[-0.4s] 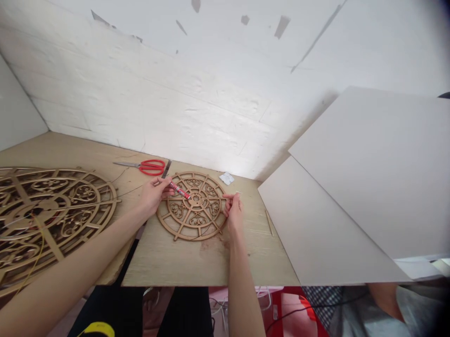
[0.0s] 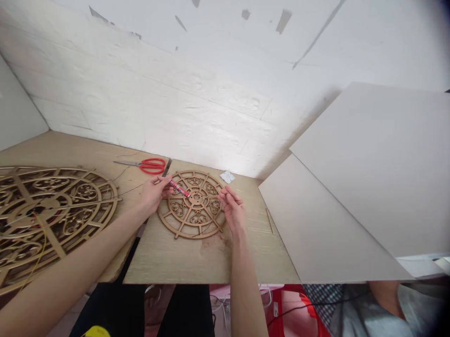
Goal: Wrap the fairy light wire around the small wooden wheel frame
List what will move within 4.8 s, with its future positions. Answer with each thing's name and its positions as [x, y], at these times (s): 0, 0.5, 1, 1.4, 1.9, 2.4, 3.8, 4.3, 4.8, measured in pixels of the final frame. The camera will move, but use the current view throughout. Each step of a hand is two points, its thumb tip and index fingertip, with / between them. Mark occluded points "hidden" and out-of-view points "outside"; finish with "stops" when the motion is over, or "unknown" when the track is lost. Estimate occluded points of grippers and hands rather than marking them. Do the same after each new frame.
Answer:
red batteries joined end to end: [180, 189] [180, 190] [184, 190] [187, 193] [188, 192] [189, 192] [189, 198] stops
left hand: [175, 176]/[168, 182] [174, 176]/[170, 182] [176, 178]/[170, 184] [179, 180]/[173, 185] [177, 182]/[174, 185] [180, 183]/[175, 186] [185, 184]/[178, 189] stops
right hand: [227, 193]/[226, 189] [222, 194]/[223, 188] [195, 205]/[195, 201] [195, 204]/[198, 201] [197, 204]/[201, 199] [199, 203]/[199, 196] [196, 208]/[193, 200] stops

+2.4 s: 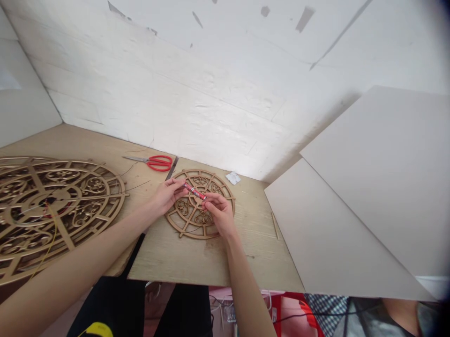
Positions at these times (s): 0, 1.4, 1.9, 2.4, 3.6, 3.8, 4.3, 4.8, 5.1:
red batteries joined end to end: [195, 191] [195, 197] [195, 196] [195, 196] [181, 182] [180, 182] [164, 188] [166, 188] [169, 195]
left hand: [186, 181]/[182, 184] [191, 183]/[184, 187] [191, 183]/[184, 188] [191, 183]/[184, 188] [175, 172]/[173, 174] [175, 170]/[172, 173] [175, 171]/[173, 174] [176, 170]/[174, 176] [182, 173]/[184, 176]
right hand: [205, 203]/[205, 196] [202, 208]/[199, 199] [203, 206]/[200, 199] [204, 206]/[200, 199] [223, 194]/[221, 191] [211, 199]/[212, 194] [211, 203]/[208, 201] [233, 194]/[231, 191] [231, 194]/[233, 189]

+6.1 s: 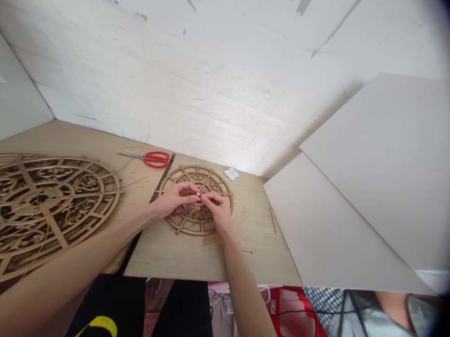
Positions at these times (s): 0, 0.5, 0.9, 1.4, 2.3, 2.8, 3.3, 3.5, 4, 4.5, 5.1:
red batteries joined end to end: [184, 204] [185, 206] [185, 206] [175, 189] [171, 188] [171, 201] [172, 197] [174, 198] [179, 191] [183, 196] [184, 203]
left hand: [201, 198]/[197, 195] [200, 199]/[204, 195] [200, 198]/[201, 196] [183, 174]/[182, 173] [178, 174]/[175, 177] [173, 184]/[169, 188] [174, 182]/[169, 186] [175, 183]/[170, 187] [171, 182]/[164, 187] [173, 184]/[168, 189] [179, 187]/[175, 191]
right hand: [201, 197]/[200, 198] [201, 198]/[200, 198] [203, 197]/[202, 196] [227, 191]/[224, 188] [221, 236]/[220, 223] [220, 229]/[216, 225] [221, 215]/[215, 213] [211, 205]/[207, 202] [202, 203]/[202, 202] [192, 209]/[194, 203] [188, 216]/[189, 207]

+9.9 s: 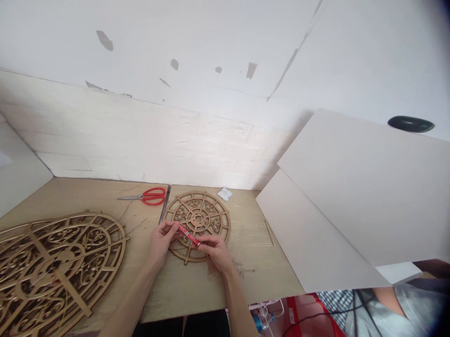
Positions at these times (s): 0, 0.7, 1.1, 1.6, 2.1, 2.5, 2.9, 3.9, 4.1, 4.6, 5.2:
right hand: [196, 248]/[195, 239] [195, 250]/[195, 249] [195, 249]/[194, 240] [194, 250]/[193, 242] [193, 250]/[193, 248] [194, 249]/[193, 240] [195, 249]/[194, 248] [196, 248]/[194, 241] stops

